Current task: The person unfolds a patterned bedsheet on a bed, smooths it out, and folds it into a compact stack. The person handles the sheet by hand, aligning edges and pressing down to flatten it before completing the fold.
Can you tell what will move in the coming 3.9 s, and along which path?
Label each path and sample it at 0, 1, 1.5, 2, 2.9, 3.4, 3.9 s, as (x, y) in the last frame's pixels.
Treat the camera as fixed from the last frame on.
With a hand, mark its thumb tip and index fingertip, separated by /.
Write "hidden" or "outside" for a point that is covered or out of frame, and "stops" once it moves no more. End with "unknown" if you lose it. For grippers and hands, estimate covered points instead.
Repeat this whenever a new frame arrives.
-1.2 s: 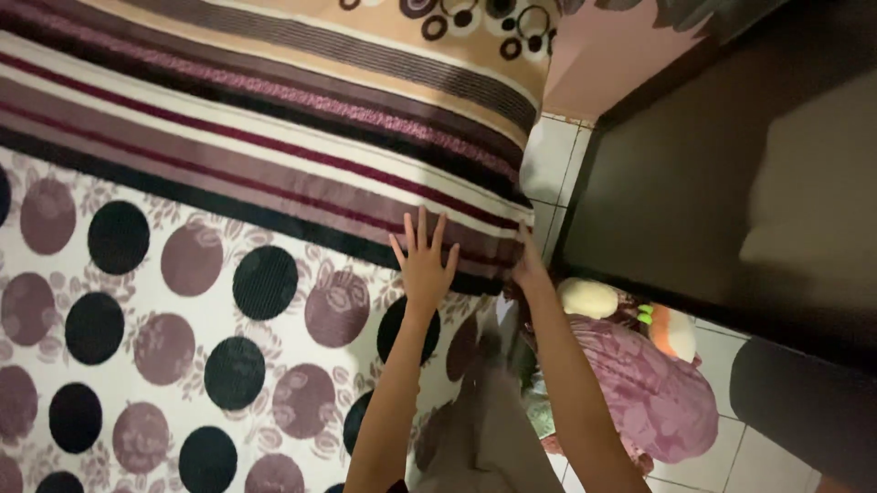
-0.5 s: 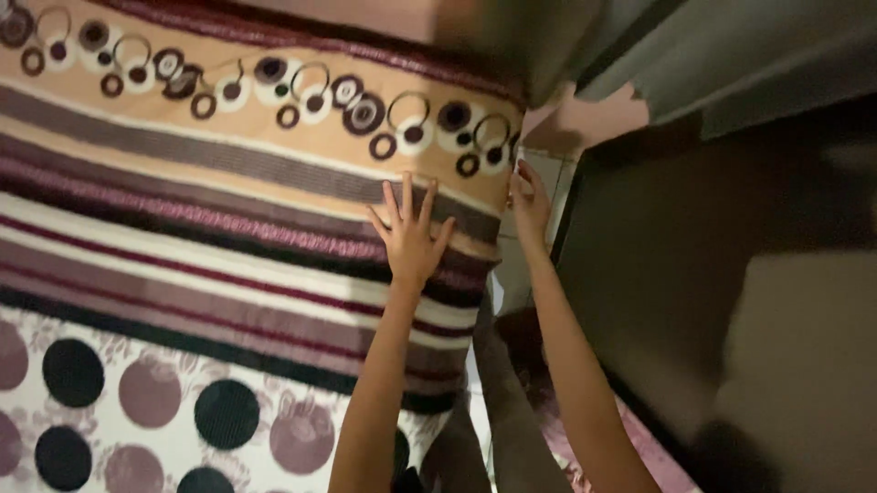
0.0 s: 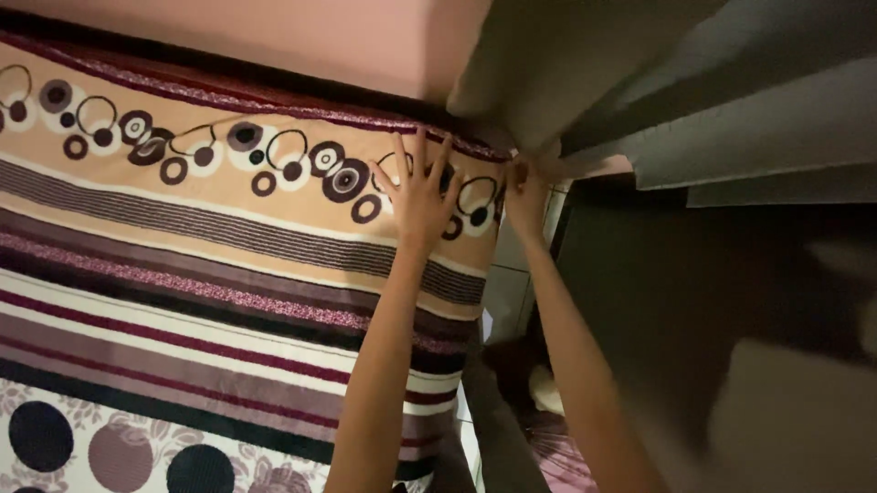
patterned bedsheet with stripes and dots: (240, 294) (149, 355) (83, 367) (51, 354) outside outside outside
left hand: (462, 174)/(451, 137) (308, 238)/(269, 217) (218, 255)/(188, 241) (179, 208)/(145, 194) (81, 191)/(42, 181) (70, 157)/(24, 154) (73, 182)/(26, 187)
right hand: (515, 162)/(511, 161) (366, 221)/(359, 207) (190, 242)/(156, 232) (185, 131)/(166, 108) (72, 97)/(34, 88) (36, 40)/(26, 44) (70, 112)/(30, 88)

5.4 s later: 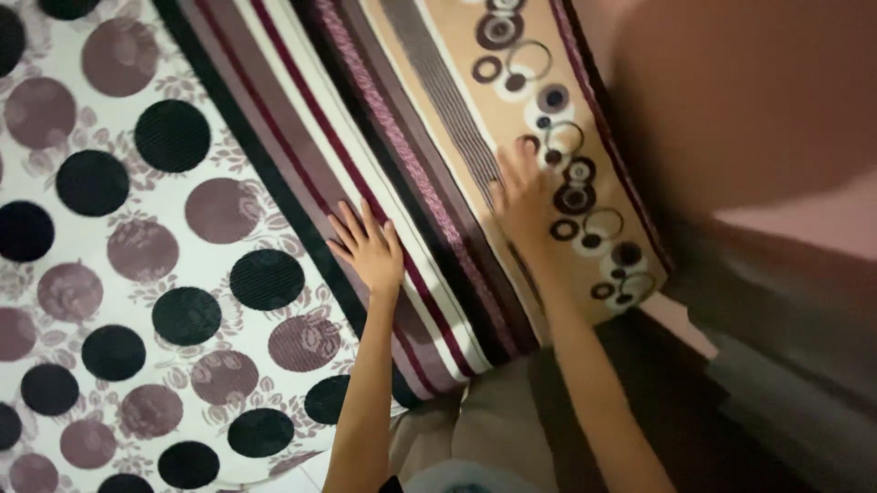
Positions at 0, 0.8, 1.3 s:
patterned bedsheet with stripes and dots: (295, 219) (363, 231) (336, 237)
left hand: (390, 224)/(363, 200) (506, 282)/(499, 249) (494, 327)/(479, 298)
right hand: (493, 183)/(495, 152) (632, 286)/(656, 277) (613, 329)/(637, 318)

